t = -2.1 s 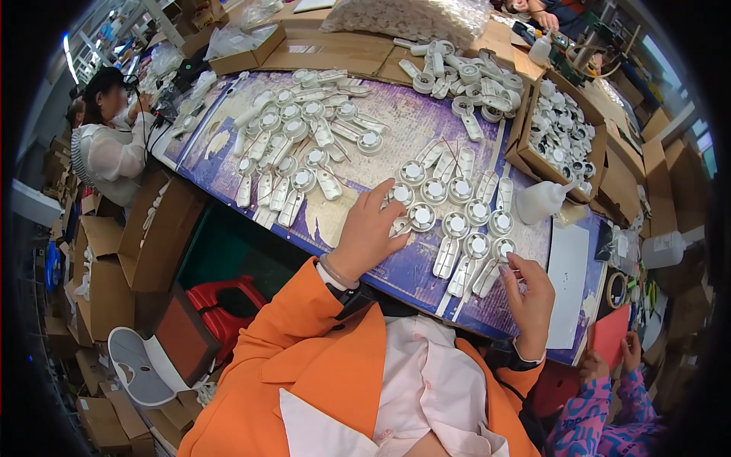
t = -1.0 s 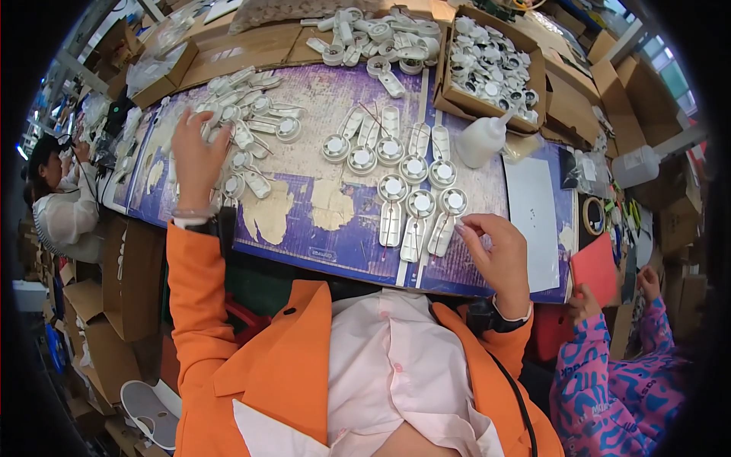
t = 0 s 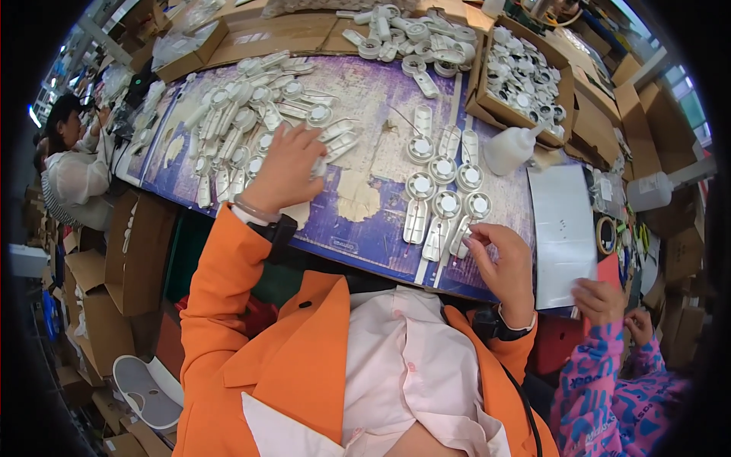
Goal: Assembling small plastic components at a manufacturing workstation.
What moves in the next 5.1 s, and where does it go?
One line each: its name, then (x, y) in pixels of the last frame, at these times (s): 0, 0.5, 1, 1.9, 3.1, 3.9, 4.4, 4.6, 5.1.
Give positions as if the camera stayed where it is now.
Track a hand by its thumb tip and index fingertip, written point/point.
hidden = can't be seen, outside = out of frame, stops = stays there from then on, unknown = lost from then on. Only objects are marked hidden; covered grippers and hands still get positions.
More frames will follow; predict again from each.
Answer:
bunch of three capped white fan housings: (442, 214) (442, 214) (423, 221) (402, 203) (394, 193) (380, 174) (259, 124) (255, 123) (262, 131)
left hand: (317, 178)/(322, 155) (409, 223)/(414, 193) (387, 221)/(397, 201) (388, 212)/(372, 192) (386, 225)/(371, 184) (371, 210)/(356, 174) (261, 151)/(236, 136) (268, 154)/(242, 140) (261, 153)/(236, 131)
right hand: (471, 242)/(477, 230) (462, 244)/(472, 227) (441, 251)/(446, 226) (425, 249)/(429, 235) (459, 245)/(462, 235) (464, 243)/(462, 235) (455, 242)/(454, 235) (456, 243)/(457, 236) (455, 238)/(457, 228)

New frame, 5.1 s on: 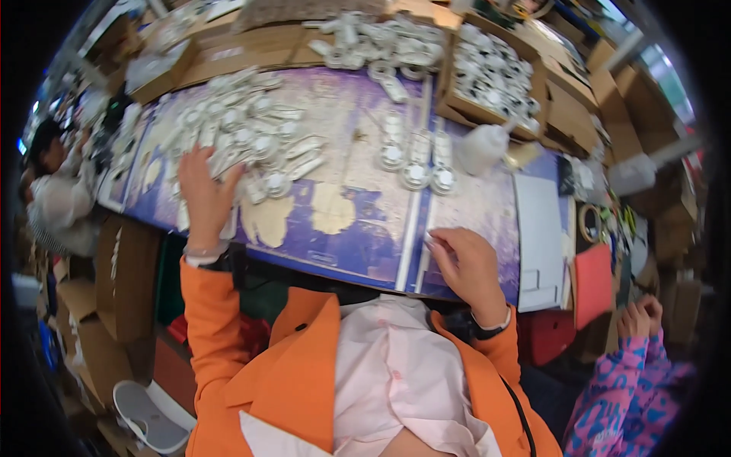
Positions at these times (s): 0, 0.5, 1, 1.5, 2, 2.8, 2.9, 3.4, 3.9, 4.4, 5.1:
pair of capped white fan housings: (429, 166) (432, 166) (405, 185) (401, 193) (378, 200) (379, 172) (365, 147) (265, 94) (272, 102) (279, 119) (279, 119)
left hand: (240, 170)/(215, 150) (353, 220)/(343, 182) (367, 216)/(361, 171) (373, 251)/(361, 190) (361, 255)/(341, 192) (329, 246)/(316, 208) (328, 246)/(316, 209) (324, 242)/(314, 215) stops
right hand: (437, 244)/(439, 233) (424, 191)/(434, 155) (434, 192)/(419, 160) (432, 203)/(404, 166) (405, 226)/(383, 186) (392, 192)/(385, 157) (381, 165)/(375, 133) (281, 100)/(272, 84) (282, 109)/(285, 95) (278, 111)/(267, 102) (415, 149)/(396, 133)

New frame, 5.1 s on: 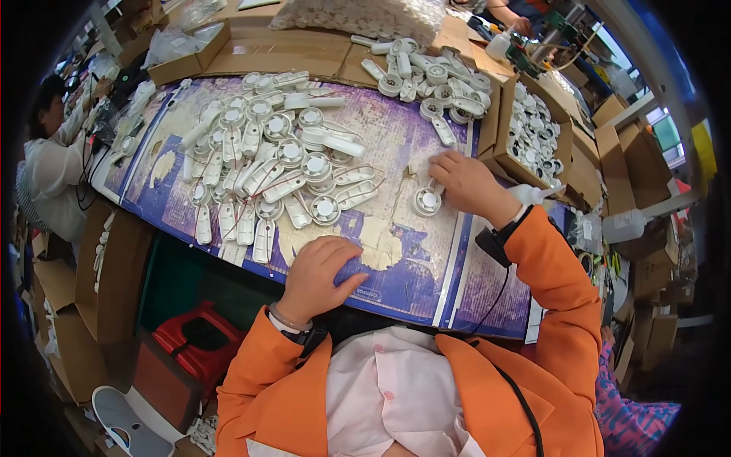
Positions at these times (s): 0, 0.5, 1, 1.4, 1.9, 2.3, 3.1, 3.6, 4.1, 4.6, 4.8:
capped white fan housing: (432, 194) (305, 88) (282, 97) (282, 97) (282, 97) hidden hidden hidden hidden hidden hidden
open white fan housing: (383, 79) (383, 79) (382, 78) (382, 78) (395, 102) (399, 155) (440, 227) (412, 223) stops
open white fan housing: hidden hidden hidden hidden hidden hidden (452, 253) (452, 253) (478, 251) (475, 271) (475, 271)
open white fan housing: hidden hidden hidden (401, 57) (414, 73) (431, 118) (465, 189) (477, 190) (520, 260) (501, 262) (479, 259)
left hand: (364, 275)/(357, 252) (362, 274)/(357, 253) (360, 273)/(356, 255) (358, 274)/(352, 259) (350, 268)/(348, 255) (344, 263)/(343, 250) (417, 242)/(434, 212) (392, 251)/(397, 221) (450, 276)/(459, 248) (421, 269)/(426, 238) (409, 263)/(415, 221)
right hand: (449, 190)/(434, 171) (324, 117)/(333, 104) (350, 57)/(354, 55) (369, 85)/(386, 66) (391, 112)/(402, 103) (402, 166)/(414, 153) (457, 205)/(459, 181) (464, 196)/(464, 176) (506, 280)/(513, 264) (479, 261)/(485, 239) (461, 262)/(464, 240)

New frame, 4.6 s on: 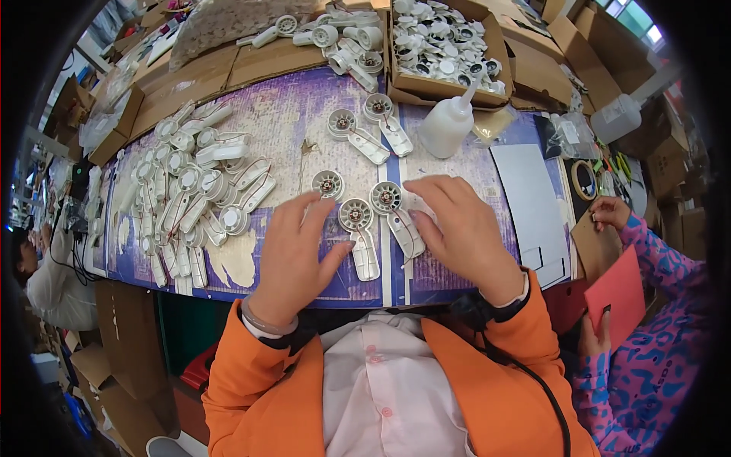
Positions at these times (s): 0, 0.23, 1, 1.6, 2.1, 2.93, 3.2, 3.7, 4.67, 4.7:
open white fan housing: (323, 198) (324, 199) (318, 209) (314, 216) (330, 229) (318, 230) stops
open white fan housing: (395, 214) (381, 218) (378, 221) (378, 221) (378, 221) (378, 221) (381, 225) (382, 214) stops
open white fan housing: (386, 121) (386, 121) (419, 164) (410, 237) (410, 237) (410, 237) (413, 246) (409, 240) stops
open white fan housing: (354, 135) (354, 135) (354, 135) (354, 135) (362, 130) (441, 233) stops
left hand: (349, 246)/(337, 211) (339, 242)/(324, 195) (334, 244)/(315, 206) (333, 247)/(315, 213) (361, 278)/(324, 211) (344, 274)/(317, 206) (348, 261)/(321, 192) (326, 221)/(301, 148) (255, 54)/(253, 46) (256, 53)/(254, 45)
right hand: (417, 215)/(410, 186) (401, 222)/(395, 195) (423, 211)/(417, 192) (433, 227)/(420, 208) (374, 151)/(375, 130) (426, 231)/(433, 194) (386, 232)/(374, 183) (398, 215)/(378, 167) (435, 197)/(436, 162) (435, 197)/(435, 162)

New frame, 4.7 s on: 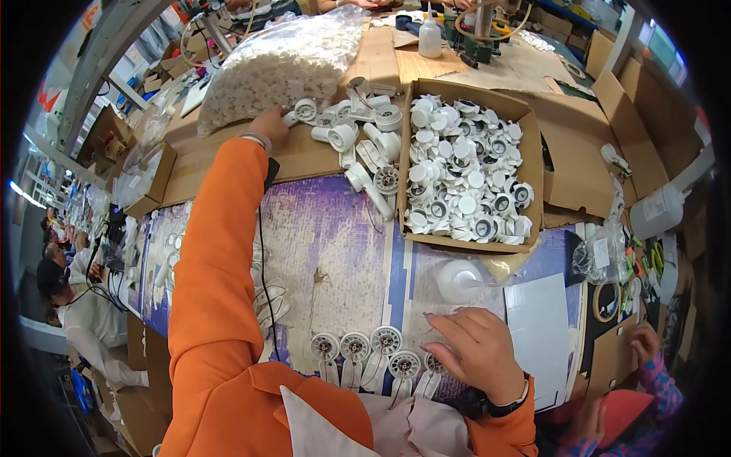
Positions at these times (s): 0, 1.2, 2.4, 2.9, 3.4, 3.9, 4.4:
open white fan housing: hidden hidden (312, 195) (320, 224) (330, 277) (328, 277) hidden
open white fan housing: hidden (343, 184) (343, 184) (343, 184) (343, 184) (345, 213) hidden
open white fan housing: (368, 189) (368, 189) (368, 189) (368, 189) (368, 189) (368, 189) (376, 287)
open white fan housing: hidden hidden (292, 186) (292, 234) (294, 292) stops
left hand: (285, 128)/(284, 117) (346, 134)/(339, 110) (284, 198)/(281, 175) (315, 236)/(316, 205) (314, 286)/(319, 265) (354, 240)/(342, 201) (358, 282)/(388, 269)
right hand: (429, 348)/(435, 320) (430, 343)/(432, 320) (431, 333)/(434, 315) stops

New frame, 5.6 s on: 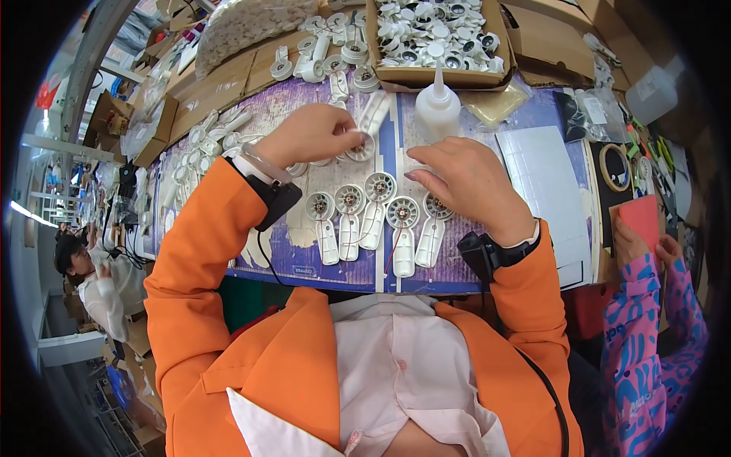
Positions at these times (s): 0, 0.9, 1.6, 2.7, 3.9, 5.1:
open white fan housing: hidden (318, 140) (337, 138) (363, 138) stops
open white fan housing: (365, 133) (379, 139) (396, 141) (420, 146) stops
open white fan housing: (292, 170) (292, 170) (292, 170) (330, 172) (339, 167) (337, 145)
left hand: (358, 135)/(344, 128) (310, 164)/(324, 119) (321, 165)/(330, 122) (317, 218)/(324, 159) (343, 162)/(328, 142) (314, 123)/(318, 106)
right hand: (419, 176)/(415, 156) (420, 175)/(414, 158) (424, 169)/(419, 154) (466, 162)/(462, 144) (453, 172)/(454, 159) (448, 175)/(450, 156)

